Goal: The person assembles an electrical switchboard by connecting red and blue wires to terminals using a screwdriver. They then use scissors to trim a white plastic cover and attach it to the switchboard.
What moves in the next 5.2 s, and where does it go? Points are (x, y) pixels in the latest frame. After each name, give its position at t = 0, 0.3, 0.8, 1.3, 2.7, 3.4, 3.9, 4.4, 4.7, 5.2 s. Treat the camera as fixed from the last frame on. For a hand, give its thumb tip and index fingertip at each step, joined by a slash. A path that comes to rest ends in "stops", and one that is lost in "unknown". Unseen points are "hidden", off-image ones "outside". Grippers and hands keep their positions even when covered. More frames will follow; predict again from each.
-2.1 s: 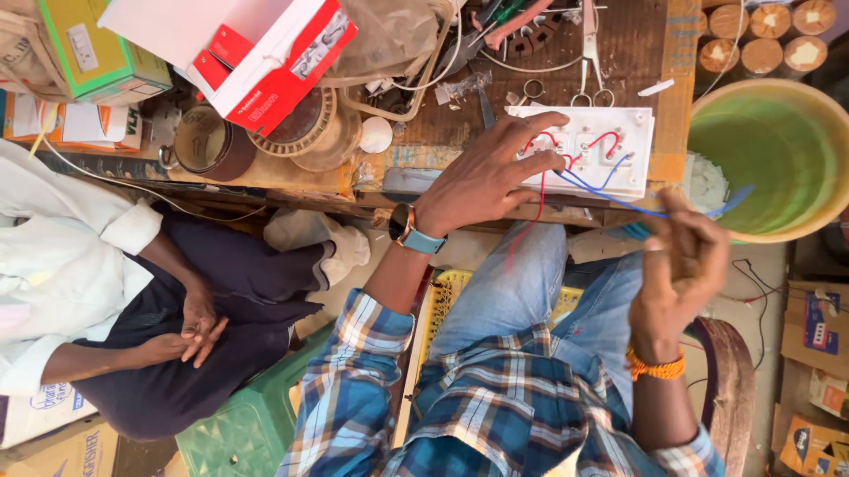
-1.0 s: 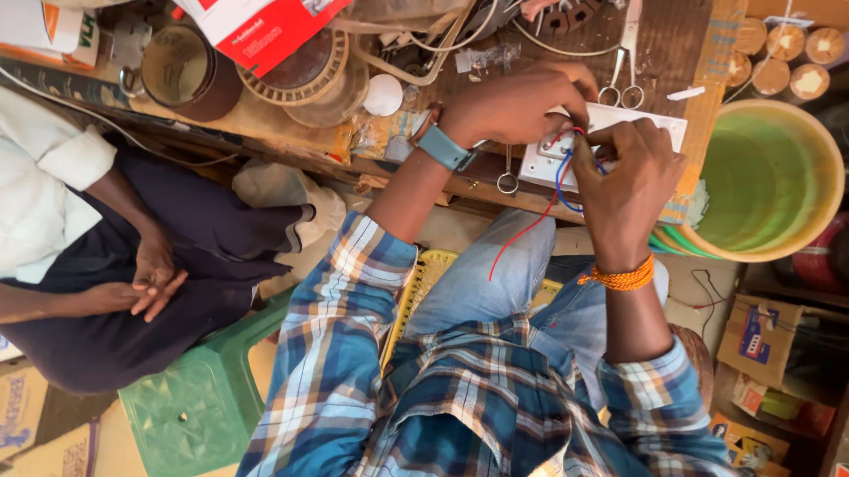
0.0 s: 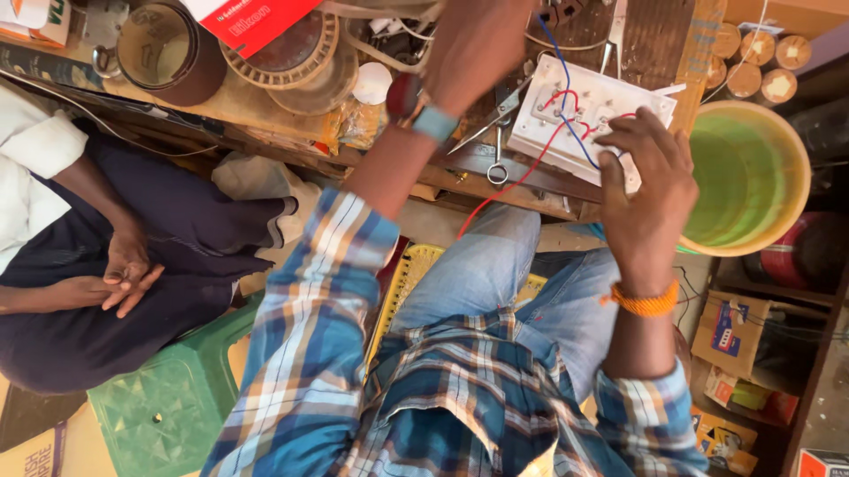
white switchboard plate with red and blue wires: (590, 122) (597, 121) (591, 103) (597, 113) (594, 109) (583, 114) (588, 105) (589, 106) (586, 85) (547, 13)
white plastic box cover: (584, 136) (595, 133) (589, 119) (599, 130) (591, 126) (585, 125) (587, 116) (592, 101) stops
loose blue wire: (537, 49) (528, 9) (528, 9) (528, 9) (528, 9) (528, 9) hidden hidden hidden hidden
right hand: (597, 150)/(594, 142) (549, 197)/(530, 171) (573, 195)/(559, 168) (685, 188)/(676, 178) (583, 136)/(596, 135) (598, 79)/(589, 56) (617, 77)/(604, 65) (577, 158)/(586, 56) (575, 139)/(585, 26) unknown

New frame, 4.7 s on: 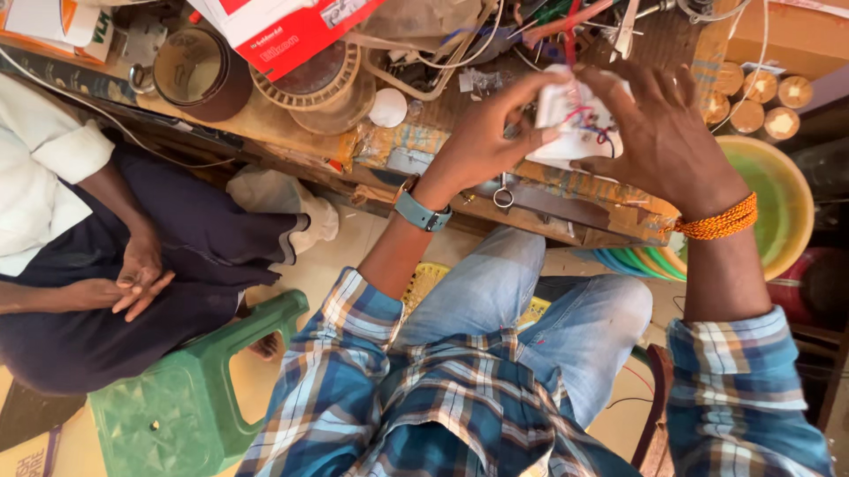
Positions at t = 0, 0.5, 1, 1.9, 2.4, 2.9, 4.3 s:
white switchboard plate with red and blue wires: (590, 119) (554, 52) outside stops
white plastic box cover: (590, 135) (590, 135) (590, 135) (590, 135) (589, 115) (553, 139) (491, 127)
steel scissors: (626, 33) (626, 33) (626, 33) (626, 33) (626, 33) (626, 33) (642, 219)
left hand: (560, 134)/(563, 72) (492, 216)/(494, 201) (481, 192)/(483, 178) (525, 146)/(524, 142) (600, 141)/(586, 83) (589, 185)/(593, 124) (510, 184)/(511, 138)

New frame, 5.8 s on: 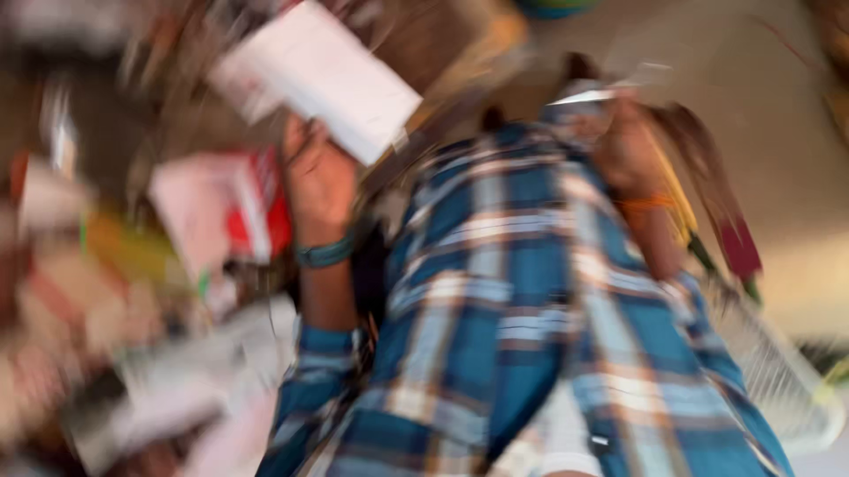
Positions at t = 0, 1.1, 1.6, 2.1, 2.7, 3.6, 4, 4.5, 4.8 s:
white plastic box cover: (332, 80) (363, 307) (348, 278) (350, 319) (355, 224) (353, 129) (346, 124) (353, 121) (367, 117)
steel scissors: (604, 93) (469, 24) outside hidden hidden hidden hidden hidden hidden
steel scissors: (395, 107) (395, 107) (395, 107) (395, 107) (436, 32) (432, 7) (420, 5) (406, 12) (422, 6)
left hand: (322, 135)/(309, 101) (374, 336)/(347, 321) (352, 313)/(328, 295) (357, 346)/(336, 330) (353, 241)/(346, 219) (346, 148)/(335, 116) (339, 142)/(329, 111) (346, 139)/(334, 107) (356, 136)/(348, 104)
right hand: (623, 94)/(600, 98) (474, 47)/(453, 21) (509, 7)/(499, 1) outside (477, 34)/(473, 13) outside/(466, 8) outside/(452, 7) (459, 6)/(450, 36) (472, 8)/(461, 35)

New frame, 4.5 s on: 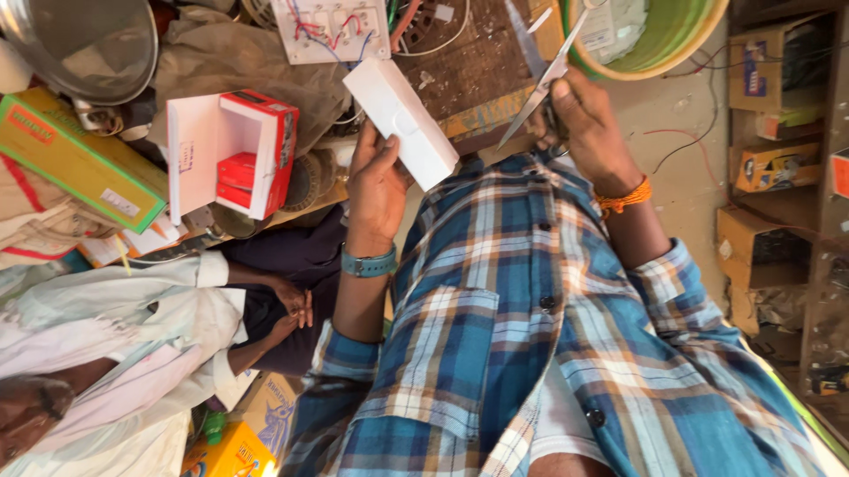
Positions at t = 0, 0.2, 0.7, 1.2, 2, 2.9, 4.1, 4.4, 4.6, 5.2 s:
white plastic box cover: (401, 122) (412, 122) (400, 117) (348, 178) (459, 100) (428, 105) (491, 38) (533, 60) (539, 73) (543, 64)
steel scissors: (547, 82) (561, 79) (467, 17) hidden hidden (570, 67) (576, 64) (607, 55) (602, 59) (588, 59)
left hand: (395, 139)/(385, 101) (401, 138)/(396, 102) (395, 134)/(384, 98) (350, 198)/(335, 167) (452, 123)/(442, 91) (406, 108)/(431, 84) (489, 101)/(482, 65) (503, 124)/(506, 106) (504, 129)/(508, 112) (507, 126)/(509, 114)
right hand: (560, 79)/(534, 95) (566, 83)/(540, 96) (506, 7)/(495, 19) outside outside (643, 57)/(632, 21) (609, 37)/(598, 18) (640, 28)/(615, 10) (647, 35)/(617, 20) (634, 39)/(599, 29)

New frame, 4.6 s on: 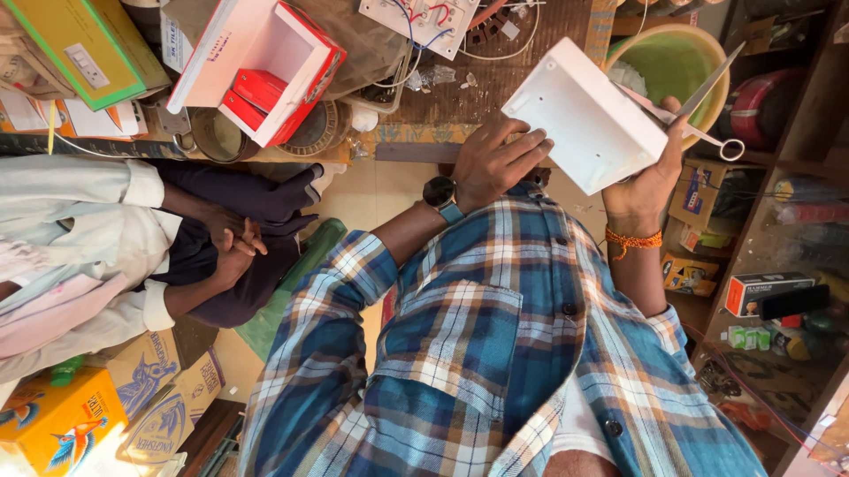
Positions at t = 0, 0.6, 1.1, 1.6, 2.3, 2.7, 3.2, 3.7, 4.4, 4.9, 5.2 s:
white plastic box cover: (585, 117) (588, 111) (517, 65) (517, 77) (527, 83) (487, 89) (493, 102) (518, 99) (556, 97) (563, 92) (556, 88)
steel scissors: (677, 122) (655, 120) (656, 126) (668, 125) (642, 130) (574, 152) (555, 145) (544, 131) (568, 113) (583, 108) (579, 113)
left hand: (537, 154)/(549, 140) (538, 153)/(543, 143) (467, 106)/(475, 97) (464, 92)/(479, 76) (464, 91)/(472, 70) (471, 85)/(474, 83) (484, 102)/(489, 97) (515, 106)/(513, 90) (558, 114)/(556, 90) (565, 118)/(564, 90) (564, 115)/(564, 85)
right hand: (685, 121)/(663, 99) (668, 120)/(642, 100) (646, 127)/(637, 111) (668, 124)/(648, 115) (647, 124)/(621, 117) (574, 153)/(569, 140) (552, 155)/(552, 132) (556, 148)/(539, 122) (613, 146)/(565, 101) (595, 144)/(588, 100) (607, 176)/(581, 110)

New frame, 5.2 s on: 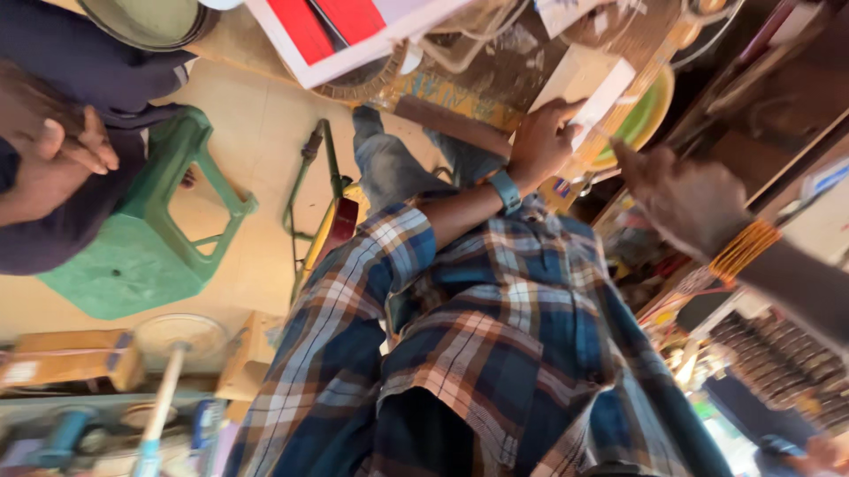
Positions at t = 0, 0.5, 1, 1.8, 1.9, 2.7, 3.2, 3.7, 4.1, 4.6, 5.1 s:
white plastic box cover: (584, 95) (588, 103) (580, 101) (585, 91) (591, 79) (549, 104) (596, 143) (564, 139) (551, 118) (562, 105) (610, 88)
steel scissors: (621, 148) (660, 165) (623, 147) (611, 142) (617, 143) (571, 167) (588, 209) (559, 221) (652, 225) (603, 186) (603, 188)
left hand: (580, 126)/(591, 96) (603, 139)/(618, 114) (585, 131)/(587, 105) (579, 128)/(589, 103) (580, 124)/(597, 99) (545, 145)/(573, 116) (554, 176)/(623, 166) (516, 169)/(567, 157) (532, 135)/(529, 106) (552, 132)/(554, 98) (580, 138)/(597, 116)
right hand: (626, 216)/(621, 145) (651, 173)/(635, 160) (638, 175)/(618, 134) (617, 161)/(610, 134) (617, 165)/(617, 135) (571, 171)/(568, 191) (585, 234)/(588, 231) (559, 254)/(562, 240) (646, 228)/(628, 222) (599, 211)/(613, 179) (601, 215)/(609, 202)

